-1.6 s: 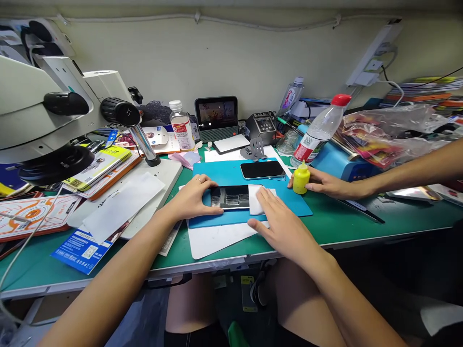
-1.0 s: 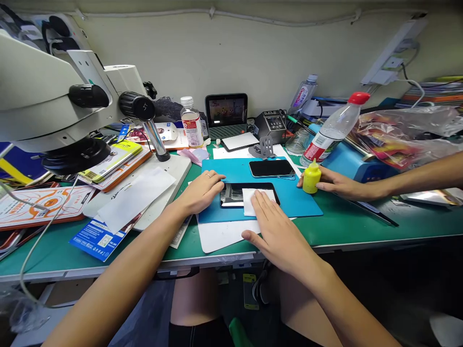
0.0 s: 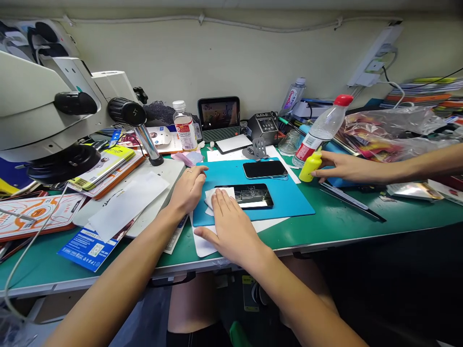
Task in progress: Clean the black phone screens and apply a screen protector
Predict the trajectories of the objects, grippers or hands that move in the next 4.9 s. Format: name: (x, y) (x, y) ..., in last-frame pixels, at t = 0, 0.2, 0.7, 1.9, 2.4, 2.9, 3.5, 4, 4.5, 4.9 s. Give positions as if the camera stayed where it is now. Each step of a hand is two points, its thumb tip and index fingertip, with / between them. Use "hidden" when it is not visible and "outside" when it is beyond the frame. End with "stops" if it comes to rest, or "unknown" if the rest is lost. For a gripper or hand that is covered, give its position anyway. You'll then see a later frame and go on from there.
white cleaning cloth: (216, 199) (213, 195) (257, 196) (268, 208) (268, 209) (269, 211) (269, 205) stops
left hand: (201, 174)/(209, 170) (201, 174)/(209, 171) (203, 174)/(211, 173) (209, 175)/(215, 177) (209, 176)/(214, 176) (216, 182)/(217, 180) (234, 203)/(238, 186) unknown
right hand: (191, 226)/(211, 192) (189, 216)/(210, 187) (242, 221)/(255, 193) (252, 232)/(266, 201) (247, 232)/(261, 202) (258, 230)/(263, 205) (277, 212)/(271, 199) (281, 207)/(270, 201) (278, 212)/(267, 206) (274, 204)/(268, 200)

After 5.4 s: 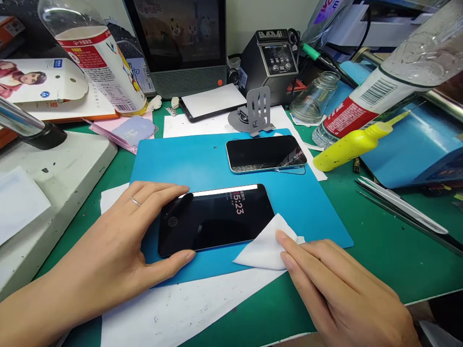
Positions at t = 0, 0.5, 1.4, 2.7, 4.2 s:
white cleaning cloth: (271, 247) (263, 231) (228, 235) (147, 220) (130, 258)
left hand: (188, 245)/(190, 193) (186, 245)/(188, 193) (104, 193)/(138, 174) (58, 188)/(70, 198) (61, 170)/(91, 185)
right hand: (294, 263)/(274, 243) (288, 234)/(268, 210) (208, 287)/(234, 204) (91, 289)/(167, 189) outside/(138, 229)

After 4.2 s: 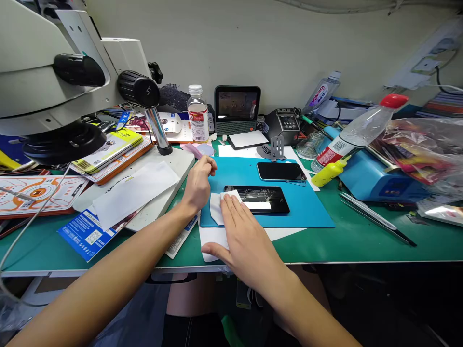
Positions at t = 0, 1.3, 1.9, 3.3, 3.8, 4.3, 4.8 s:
white cleaning cloth: (222, 206) (226, 192) (263, 215) (225, 200) (221, 205) (220, 198) (241, 199)
left hand: (208, 164)/(215, 171) (209, 156)/(217, 171) (210, 156)/(219, 172) (211, 156)/(219, 163) (211, 155)/(220, 163) (211, 155)/(221, 164) (212, 169)/(222, 170)
right hand: (199, 244)/(220, 197) (200, 218)/(223, 183) (249, 243)/(260, 203) (202, 232)/(224, 192) (201, 238)/(221, 195) (198, 231)/(220, 193) (228, 223)/(242, 193)

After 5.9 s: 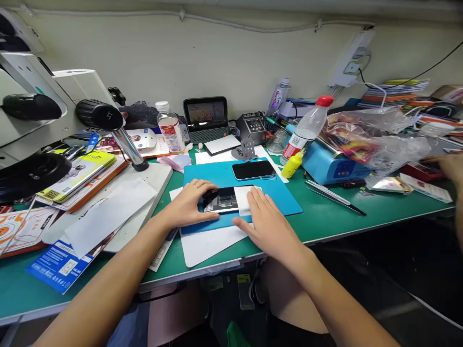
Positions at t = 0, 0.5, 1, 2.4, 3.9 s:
white cleaning cloth: (245, 200) (248, 194) (247, 195) (221, 191) (201, 200)
left hand: (220, 215)/(220, 191) (218, 213)/(218, 184) (218, 214)/(218, 185) (172, 183)/(180, 163) (189, 183)/(199, 177)
right hand: (231, 220)/(247, 191) (239, 211)/(252, 190) (237, 209)/(249, 186) (211, 211)/(222, 184) (194, 225)/(191, 206)

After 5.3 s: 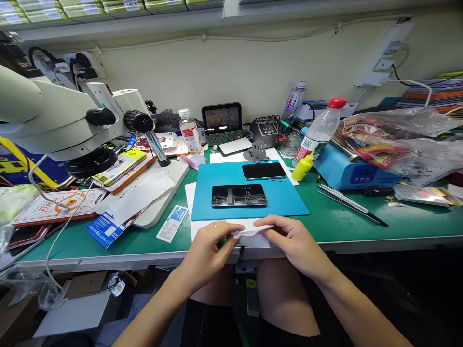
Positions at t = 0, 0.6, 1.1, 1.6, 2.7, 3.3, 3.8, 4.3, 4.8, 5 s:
white cleaning cloth: (253, 232) (262, 239) (240, 243) (197, 177) (206, 178) stops
white paper sleeve: (140, 196) (140, 196) (140, 196) (148, 188) (224, 205) (216, 221) (202, 218) (180, 207) (146, 192) (140, 197)
glass screen protector: hidden hidden hidden hidden hidden (255, 219) (247, 216) (241, 201) (248, 191) (250, 225)
clear backing film with tab: hidden hidden hidden hidden hidden (255, 219) (247, 216) (241, 201) (248, 191) (250, 225)
left hand: (239, 235)/(247, 232) (246, 228)/(246, 240) (233, 243)/(236, 245) (163, 193)/(150, 174) (229, 220)/(235, 186) (226, 236)/(235, 203) (213, 230)/(221, 200) (188, 221)/(196, 190) (164, 202)/(159, 175) (197, 217)/(202, 183)
right hand: (259, 228)/(252, 228) (274, 228)/(267, 228) (249, 242)/(237, 224) (196, 175)/(198, 180) (252, 197)/(249, 201) (251, 205)/(255, 215) (254, 201)/(257, 210) (264, 185)/(267, 196) (286, 177)/(278, 179) (282, 192)/(269, 194)

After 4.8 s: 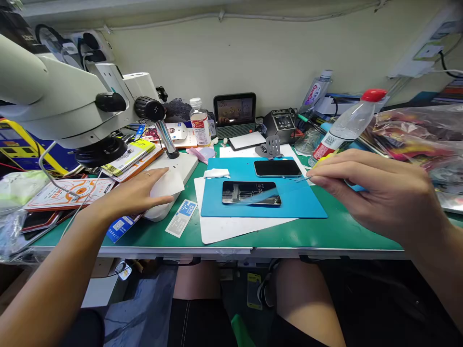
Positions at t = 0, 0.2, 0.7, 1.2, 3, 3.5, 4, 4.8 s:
glass screen protector: (269, 192) (273, 231) (289, 272) (280, 260) (213, 221) (191, 202) (229, 192) (261, 187)
clear backing film with tab: (269, 192) (273, 231) (289, 272) (283, 260) hidden hidden (364, 209) (348, 203)
left hand: (174, 197)/(168, 168) (213, 217)/(216, 179) (307, 302)/(307, 230) (298, 297)/(291, 225) (188, 208)/(212, 178) (156, 192)/(190, 165) (236, 212)/(232, 155) (268, 205)/(277, 172)
right hand: (316, 179)/(309, 181) (311, 196)/(301, 199) (306, 228)/(288, 237) (304, 243)/(297, 239) unknown

